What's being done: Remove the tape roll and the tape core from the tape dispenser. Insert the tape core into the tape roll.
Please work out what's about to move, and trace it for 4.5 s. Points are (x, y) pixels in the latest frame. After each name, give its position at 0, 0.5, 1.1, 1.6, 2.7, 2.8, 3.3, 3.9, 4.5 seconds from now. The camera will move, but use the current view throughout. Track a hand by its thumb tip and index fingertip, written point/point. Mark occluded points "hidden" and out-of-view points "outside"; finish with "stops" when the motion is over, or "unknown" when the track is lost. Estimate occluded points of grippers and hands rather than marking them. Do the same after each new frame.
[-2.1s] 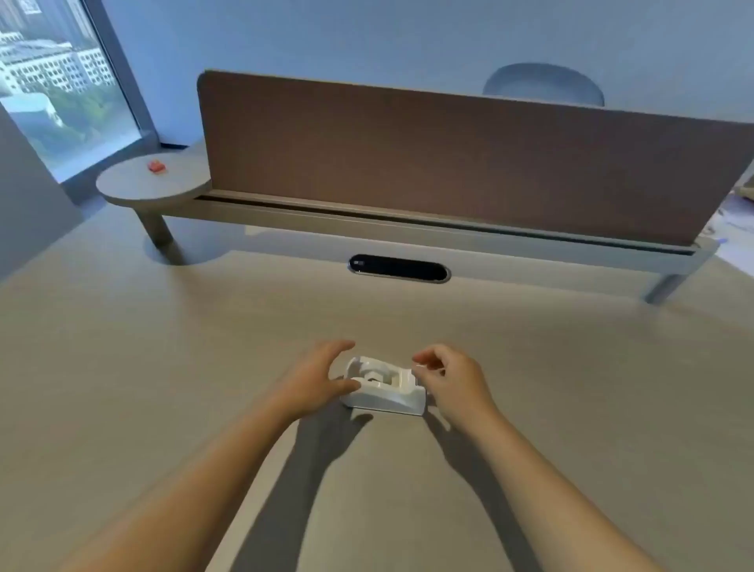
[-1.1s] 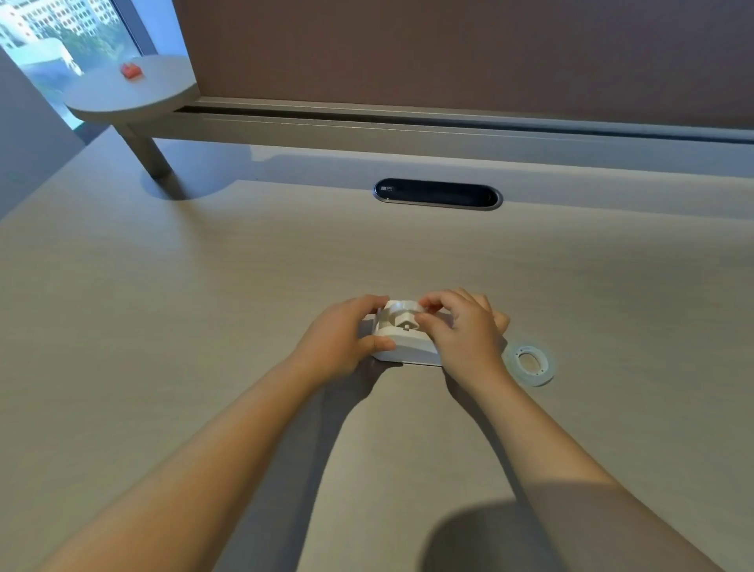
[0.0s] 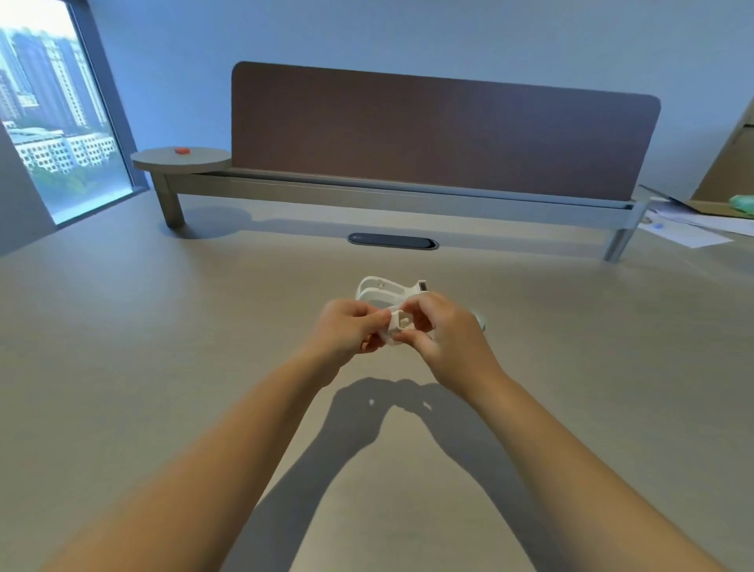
small white tape roll: (388, 323) (409, 349) stops
white plastic tape core: (401, 321) (461, 331) (514, 330) (487, 317) (440, 326) (437, 326) (436, 326) (432, 339) (433, 337)
translucent tape roll: (478, 321) (478, 321) (473, 321) (457, 316) (430, 326) (429, 328) (435, 327) (432, 339) (433, 336)
left hand: (391, 308)/(396, 329) (401, 325)/(399, 330) (465, 321)/(465, 312) (451, 308)/(463, 315) (429, 320)/(436, 330) (426, 319)/(434, 330) (427, 310)/(443, 320) (433, 333)/(425, 336) (434, 325)/(429, 333)
right hand: (392, 326)/(396, 313) (453, 333)/(453, 317) (507, 329)/(509, 323) (478, 319)/(484, 306) (433, 324)/(438, 321) (428, 328)/(435, 325) (438, 312)/(435, 331) (429, 328)/(438, 345) (431, 323)/(439, 342)

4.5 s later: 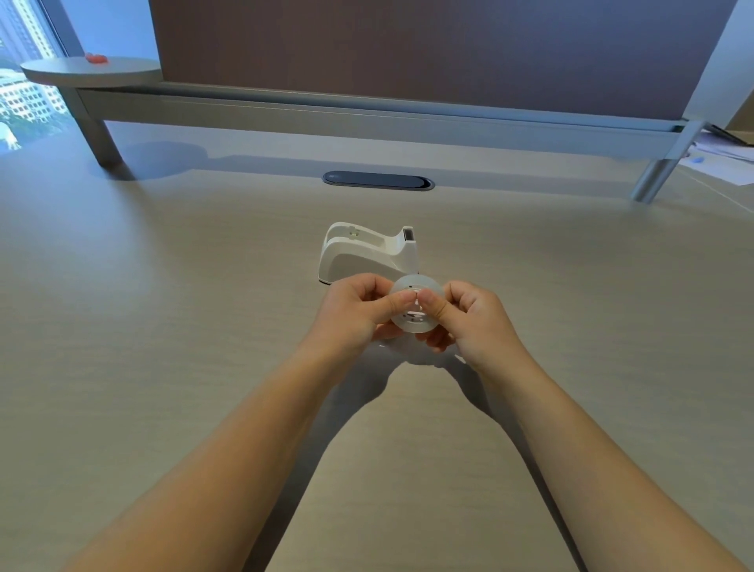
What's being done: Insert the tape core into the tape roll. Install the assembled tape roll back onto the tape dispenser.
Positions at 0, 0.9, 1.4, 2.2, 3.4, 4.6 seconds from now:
white plastic tape core: (415, 305) (380, 269) (361, 250) hidden (356, 240) (357, 239)
translucent tape roll: (416, 303) (385, 267) (354, 252) (349, 219) (359, 235) (356, 233)
left hand: (418, 288)/(412, 299) (384, 269)/(388, 248) (349, 241)/(364, 257) (334, 210)/(340, 198) (340, 226)/(349, 220) (342, 246)/(339, 224)
right hand: (414, 285)/(424, 311) (389, 274)/(389, 265) (352, 270)/(360, 262) (361, 246)/(370, 225) (360, 247)/(371, 228) (370, 201)/(378, 224)

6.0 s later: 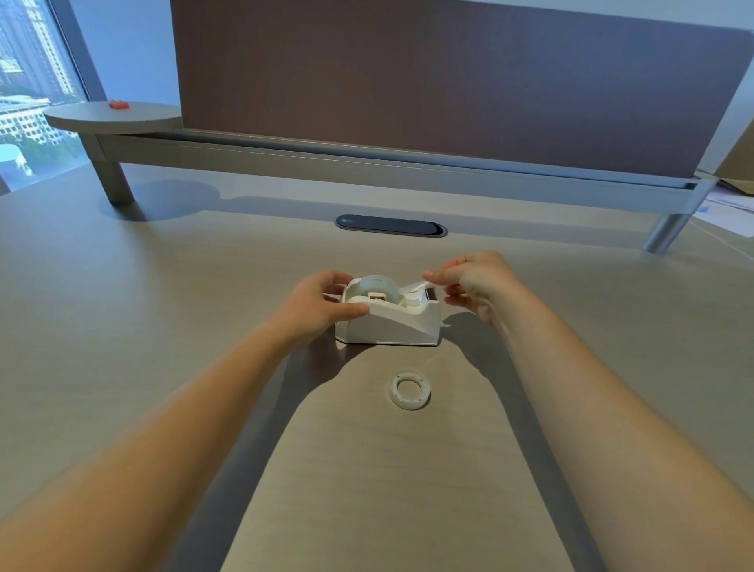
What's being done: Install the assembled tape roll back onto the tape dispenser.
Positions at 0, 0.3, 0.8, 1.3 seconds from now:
right hand: (419, 280)/(435, 276) (430, 291)/(446, 285) (427, 296)/(433, 305) (437, 301)/(447, 304)

